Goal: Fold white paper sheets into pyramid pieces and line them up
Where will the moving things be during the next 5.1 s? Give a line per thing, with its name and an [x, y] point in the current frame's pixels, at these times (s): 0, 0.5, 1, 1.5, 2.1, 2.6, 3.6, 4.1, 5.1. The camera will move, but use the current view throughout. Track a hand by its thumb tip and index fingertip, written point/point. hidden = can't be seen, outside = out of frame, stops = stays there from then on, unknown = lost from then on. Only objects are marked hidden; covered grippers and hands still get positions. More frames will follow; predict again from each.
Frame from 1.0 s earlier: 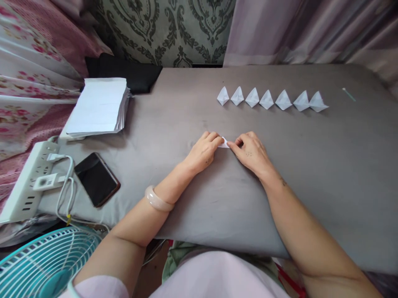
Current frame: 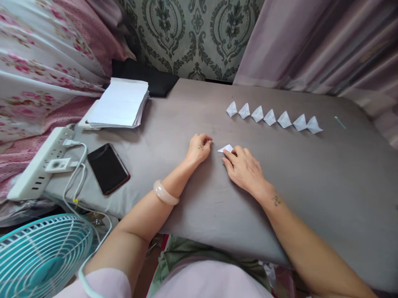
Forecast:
small folded white paper piece: [226, 149] [227, 149] [229, 150] [230, 151] [237, 151] [243, 156] [248, 155] [244, 165] [243, 150]
left hand: [211, 143]/[213, 142] [221, 149]/[217, 150] [224, 149]/[221, 150] [230, 154]/[225, 150] [241, 152]/[235, 153] [244, 150]/[241, 153] [250, 165]/[248, 155] [245, 165]/[242, 165] [246, 154]/[242, 143]
right hand: [225, 159]/[222, 153] [228, 161]/[226, 153] [232, 156]/[229, 158] [235, 160]/[229, 155] [246, 149]/[240, 150] [252, 148]/[244, 149] [252, 156]/[248, 154] [251, 164]/[245, 162] [247, 153]/[245, 148]

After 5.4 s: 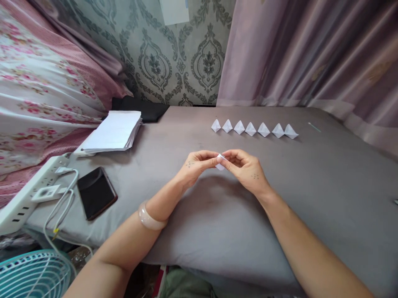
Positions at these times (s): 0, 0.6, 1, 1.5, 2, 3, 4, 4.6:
small folded white paper piece: [221, 162] [219, 162] [217, 168] stops
left hand: [222, 158]/[222, 157] [220, 156]/[216, 159] [221, 161]/[220, 165] [220, 166]/[218, 169] [217, 167]/[219, 166] [217, 167]/[218, 170] [199, 168]/[211, 167] [217, 168]/[214, 170]
right hand: [221, 161]/[221, 157] [215, 165]/[214, 171] [217, 165]/[219, 163] [217, 164]/[217, 164] [221, 169]/[216, 164] [221, 168]/[218, 170] [228, 174]/[216, 172] [229, 177]/[219, 175]

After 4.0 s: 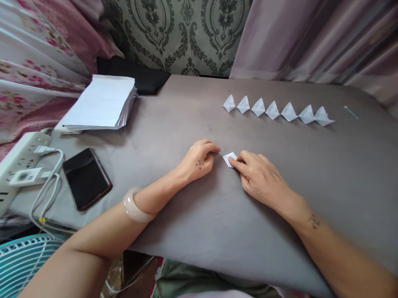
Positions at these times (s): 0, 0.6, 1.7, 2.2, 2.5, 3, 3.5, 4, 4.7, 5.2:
small folded white paper piece: [230, 159] [232, 160] [241, 160] [242, 152] [235, 151] stops
left hand: [209, 156]/[222, 156] [230, 158]/[226, 159] [241, 161]/[239, 157] [239, 155]/[240, 153] [232, 154]/[227, 157] [233, 158]/[230, 159] [231, 153]/[230, 157] [231, 153]/[227, 157] [231, 150]/[227, 155] [234, 154]/[228, 155]
right hand: [244, 167]/[228, 162] [245, 170]/[232, 166] [241, 164]/[236, 162] [247, 154]/[239, 153] [241, 156]/[235, 158] [238, 159]/[233, 159] [240, 153]/[236, 155] [238, 151]/[240, 155] [247, 163]/[232, 154] [240, 160]/[233, 155]

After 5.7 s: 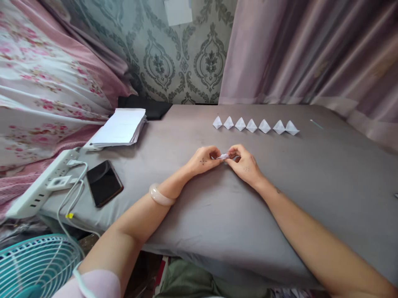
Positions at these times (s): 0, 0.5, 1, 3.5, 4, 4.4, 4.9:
small folded white paper piece: [225, 156] [230, 149] [231, 151] [216, 152] stops
left hand: [224, 160]/[221, 159] [228, 153]/[225, 149] [226, 155]/[229, 151] [215, 151]/[218, 150] stops
right hand: [225, 159]/[228, 152] [230, 153]/[226, 150] [234, 154]/[227, 149] unknown

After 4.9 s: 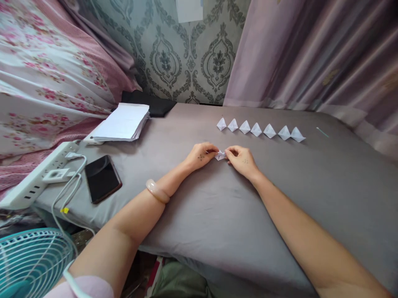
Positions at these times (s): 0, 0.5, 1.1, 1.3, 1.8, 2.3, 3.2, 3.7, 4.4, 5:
small folded white paper piece: [221, 155] [221, 154] [220, 153] [220, 153] [220, 155] [219, 147] [215, 150] stops
left hand: [216, 153]/[219, 153] [210, 152]/[211, 151] [213, 150]/[212, 156] [215, 149]/[212, 154] [211, 153]/[214, 152] [212, 147]/[215, 140] [216, 138]/[214, 144] [214, 138]/[215, 143] [213, 140]/[213, 144] [211, 137]/[211, 143]
right hand: [226, 151]/[224, 153] [231, 155]/[230, 150] [232, 155]/[223, 154] [232, 155]/[223, 154] [226, 160]/[223, 160] [222, 155]/[222, 159] [212, 162]/[215, 167] [211, 162]/[212, 164] [217, 162]/[213, 157] [214, 164]/[211, 159]

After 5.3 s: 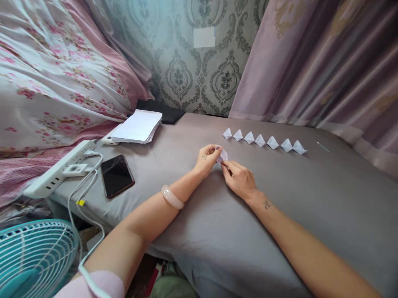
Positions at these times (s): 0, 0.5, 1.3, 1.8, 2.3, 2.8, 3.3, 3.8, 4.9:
small folded white paper piece: [223, 156] [221, 156] [221, 157] [220, 157] [214, 153] [213, 129] [217, 127] [217, 126] [225, 129]
left hand: [224, 148]/[223, 150] [223, 148]/[222, 150] [221, 150]/[223, 154] [216, 155]/[220, 156] [213, 149]/[213, 156] [199, 138]/[202, 144] [203, 141]/[204, 145] [203, 142]/[204, 144] [175, 132]/[176, 135]
right hand: [225, 167]/[221, 164] [227, 167]/[223, 163] [223, 168]/[223, 170] [222, 168]/[222, 170] [218, 168]/[216, 170] [217, 140]/[213, 143] [219, 136]/[216, 138] [217, 137]/[218, 132] [219, 175]/[214, 175]

